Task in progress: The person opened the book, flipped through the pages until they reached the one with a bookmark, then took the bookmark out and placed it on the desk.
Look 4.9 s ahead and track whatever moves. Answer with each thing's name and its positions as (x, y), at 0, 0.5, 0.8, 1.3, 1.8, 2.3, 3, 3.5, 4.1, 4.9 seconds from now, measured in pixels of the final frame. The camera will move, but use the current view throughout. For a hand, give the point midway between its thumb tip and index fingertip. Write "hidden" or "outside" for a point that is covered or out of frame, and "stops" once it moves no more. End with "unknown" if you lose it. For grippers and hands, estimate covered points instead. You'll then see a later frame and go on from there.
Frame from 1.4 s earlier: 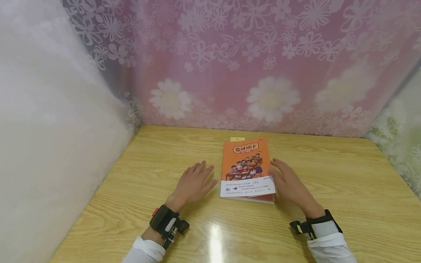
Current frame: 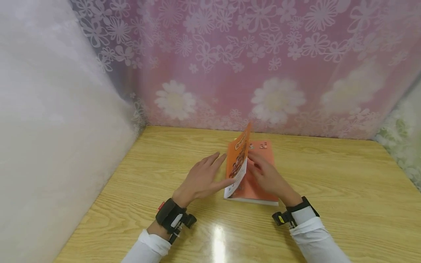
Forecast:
orange paperback book: (249, 170) (248, 170) (247, 169) (240, 168) (235, 168) stops
left hand: (232, 167) (234, 163) (228, 160) (211, 161) (206, 170) (210, 177) (209, 179) (213, 175) (215, 175) (225, 176)
right hand: (249, 158) (241, 160) (241, 162) (251, 164) (261, 165) (270, 167) (272, 177) (273, 180) (272, 184) (270, 177)

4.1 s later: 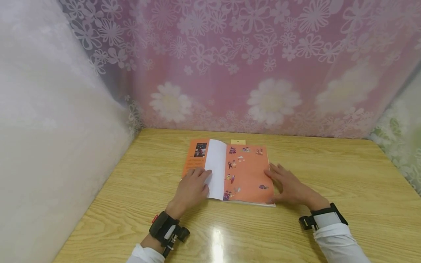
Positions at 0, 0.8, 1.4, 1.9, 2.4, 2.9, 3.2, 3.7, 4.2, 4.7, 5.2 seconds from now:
left hand: (212, 178) (221, 178) (239, 184) (236, 181) (221, 173) (205, 170) (204, 176) (209, 180) (209, 184) (209, 184) (215, 188)
right hand: (268, 185) (266, 178) (261, 172) (259, 173) (260, 174) (262, 177) (264, 178) (267, 183) unknown

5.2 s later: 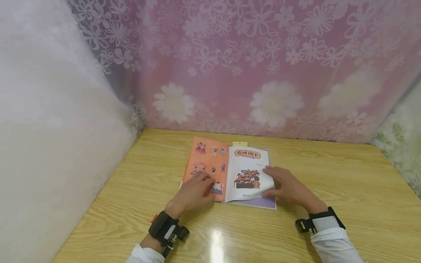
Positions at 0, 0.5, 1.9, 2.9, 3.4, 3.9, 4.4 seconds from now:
left hand: (218, 188) (230, 190) (216, 174) (209, 182) (216, 183) (214, 185) (232, 187)

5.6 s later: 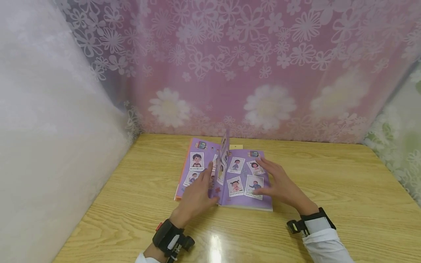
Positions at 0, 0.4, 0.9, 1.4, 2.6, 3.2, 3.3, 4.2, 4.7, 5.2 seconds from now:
left hand: (218, 179) (204, 171) (201, 176) (209, 179) (224, 192) (232, 191) (231, 190) (205, 175) (201, 177) (212, 185)

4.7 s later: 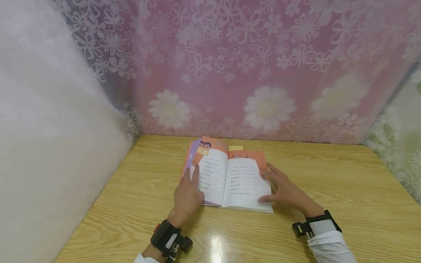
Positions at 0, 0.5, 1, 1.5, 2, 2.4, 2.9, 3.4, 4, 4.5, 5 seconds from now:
left hand: (201, 178) (211, 186) (218, 189) (228, 193) (230, 188) (225, 182) (208, 173) (206, 175) (215, 186) (225, 189) (231, 193)
right hand: (262, 183) (262, 188) (260, 185) (259, 181) (257, 176) (259, 179) unknown

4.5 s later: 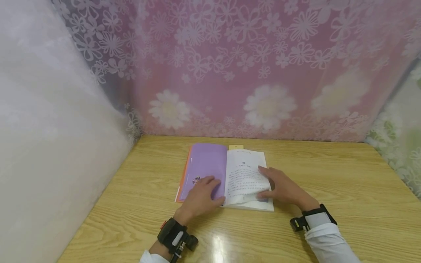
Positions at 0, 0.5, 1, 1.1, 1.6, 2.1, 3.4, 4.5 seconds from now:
left hand: (225, 188) (231, 193) (226, 188) (223, 184) (204, 173) (204, 179) (228, 188) (222, 179)
right hand: (261, 181) (259, 176) (260, 171) (260, 172) (263, 174) (265, 182) (261, 179) (261, 176)

